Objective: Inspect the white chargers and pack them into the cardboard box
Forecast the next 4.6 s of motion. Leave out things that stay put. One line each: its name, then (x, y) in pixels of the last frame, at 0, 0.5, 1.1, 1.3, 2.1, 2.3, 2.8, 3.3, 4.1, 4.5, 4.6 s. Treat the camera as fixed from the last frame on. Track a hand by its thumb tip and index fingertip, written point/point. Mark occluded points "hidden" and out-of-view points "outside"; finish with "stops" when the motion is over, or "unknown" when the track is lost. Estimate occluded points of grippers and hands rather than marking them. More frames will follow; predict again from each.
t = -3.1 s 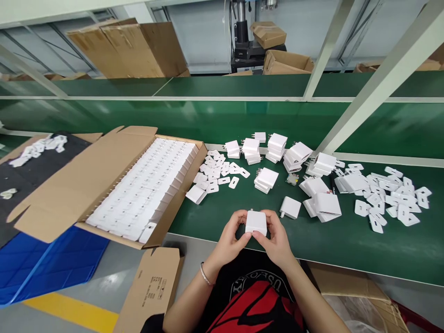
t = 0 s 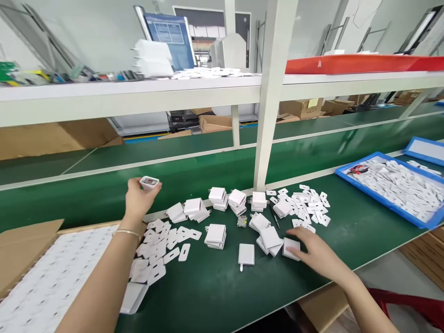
white charger: hidden (181, 263) (211, 295) (210, 304) (208, 290) (219, 288) (223, 288) (229, 281) (230, 284) (227, 284) (226, 284)
white slotted charger cap: hidden (296, 219) (255, 284) (242, 299) (237, 298) (234, 289) (233, 285) (234, 280) (233, 293) stops
right hand: (289, 243)/(287, 235) (294, 218)/(297, 217) (253, 279)/(251, 272) (239, 296)/(235, 288) (235, 299)/(230, 286) (230, 291)/(227, 279) (232, 284)/(223, 275) (237, 273)/(229, 263) (235, 285)/(230, 264) (234, 291)/(229, 262) (235, 286)/(227, 262)

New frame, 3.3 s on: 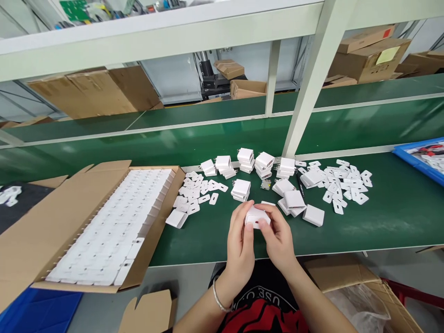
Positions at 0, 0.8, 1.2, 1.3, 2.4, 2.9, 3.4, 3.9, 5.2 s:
white charger: (257, 216) (257, 218) (254, 218) (253, 218) (241, 226) (239, 228) (126, 222) (142, 223) (146, 226)
white charger: (268, 204) (268, 204) (268, 204) (268, 204) (268, 204) (268, 204) (268, 204) (268, 204) (265, 214)
white slotted charger cap: (258, 221) (257, 229) (255, 231) (256, 231) hidden hidden hidden hidden hidden
white slotted charger cap: hidden hidden hidden hidden hidden hidden hidden (337, 206) (337, 225)
left hand: (247, 220)/(253, 204) (247, 226)/(256, 209) (246, 228)/(255, 211) (247, 227)/(254, 213) (241, 224)/(236, 234) (249, 234)/(242, 216) (147, 222)/(137, 209) (149, 223)/(146, 216) (264, 219)/(265, 205)
right hand: (262, 216)/(255, 209) (260, 224)/(256, 210) (258, 228)/(254, 208) (259, 225)/(253, 208) (245, 228)/(243, 225) (244, 236)/(240, 221) (262, 237)/(262, 230) (328, 210)/(333, 200) (336, 225)/(340, 223)

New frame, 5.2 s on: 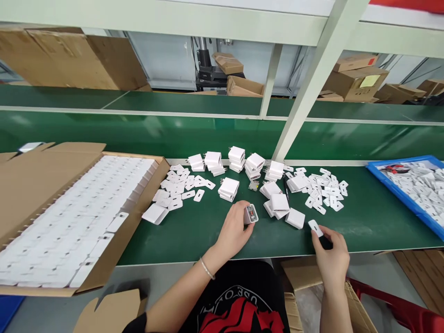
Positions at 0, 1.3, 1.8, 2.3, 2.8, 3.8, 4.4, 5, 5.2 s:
white charger: (250, 215) (244, 233) (240, 232) (243, 229) (248, 234) (240, 230) (242, 231) (211, 216) (123, 196)
white slotted charger cap: (316, 228) (246, 234) (241, 233) (244, 235) (249, 246) (241, 238) hidden hidden hidden
left hand: (249, 220)/(252, 206) (243, 237)/(249, 225) (233, 228)/(241, 228) (236, 229)/(244, 225) (246, 239)/(241, 229) (235, 230)/(235, 230) (238, 230)/(236, 231) (211, 224)/(207, 204) (132, 198)/(117, 187)
right hand: (315, 229)/(318, 227) (250, 237)/(247, 229) (243, 234)/(242, 225) (247, 231)/(241, 229) (254, 237)/(246, 229) (245, 227)/(239, 230) (239, 228)/(240, 232) (226, 236)/(231, 218) (233, 231)/(231, 224)

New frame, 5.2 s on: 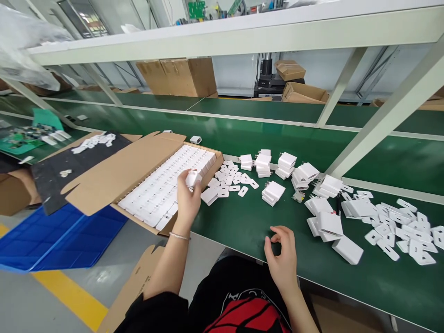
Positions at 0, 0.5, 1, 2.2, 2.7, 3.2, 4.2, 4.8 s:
white charger: hidden hidden hidden (326, 142) (281, 235) (281, 227) stops
white charger: (196, 140) (196, 140) (196, 140) (212, 132) (226, 134) (250, 203) (275, 241) (273, 240)
left hand: (198, 183)/(191, 172) (197, 182)/(197, 177) (202, 179)/(197, 180) (212, 144)/(212, 137) (223, 149)/(226, 143) (243, 208)/(254, 205) (264, 237)/(278, 232) (266, 242)/(268, 234)
right hand: (270, 238)/(269, 230) (270, 240)/(266, 237) (346, 202)/(334, 195) (323, 148)/(325, 142) (285, 243)/(277, 221) (312, 247)/(306, 231) (389, 260)/(385, 247) (356, 229)/(353, 228)

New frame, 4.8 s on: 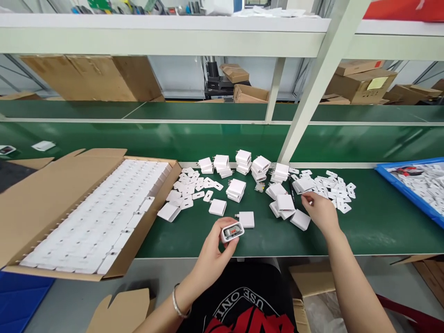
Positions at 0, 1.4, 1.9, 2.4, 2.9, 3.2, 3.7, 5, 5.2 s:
white charger: (232, 231) (245, 232) (246, 237) (248, 233) (247, 232) (247, 231) (246, 231) (233, 222) (241, 228)
black tweezers: (294, 195) (324, 223) (304, 240) (292, 275) (281, 278) (277, 276) (282, 266) (254, 211) (254, 211)
left hand: (235, 236)/(236, 227) (245, 234)/(248, 220) (244, 232)/(252, 215) (244, 234)/(249, 210) (243, 235)/(244, 208) (242, 234)/(243, 209) (242, 234)/(244, 210) (236, 226)/(237, 214) (234, 228)/(246, 223)
right hand: (304, 199)/(303, 199) (339, 218)/(331, 220) (308, 236)/(286, 226) (271, 252)/(269, 255) (258, 253)/(262, 268) (257, 252)/(261, 268) (261, 247)/(260, 250) (302, 225)/(292, 217) (326, 213)/(331, 212)

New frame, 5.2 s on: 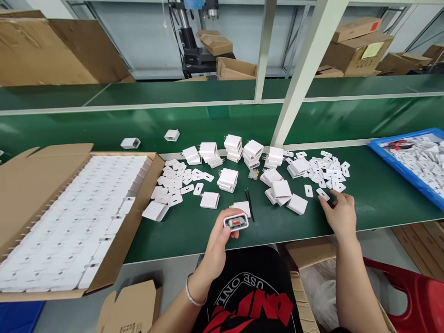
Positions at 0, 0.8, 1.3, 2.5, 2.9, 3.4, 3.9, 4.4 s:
white charger: (236, 222) (244, 234) (243, 234) (239, 231) stops
white slotted charger cap: (323, 194) (255, 237) (261, 232) (245, 232) (247, 230) (249, 230) (240, 230) (240, 230)
left hand: (228, 222)/(241, 215) (231, 226)/(255, 229) (226, 224)/(250, 229) stops
right hand: (322, 194)/(327, 193) (260, 239)/(254, 230) (266, 236)/(263, 226) (253, 236)/(243, 223) (256, 235)/(247, 223) (258, 233)/(250, 224) (251, 235)/(242, 224) (250, 234)/(239, 221)

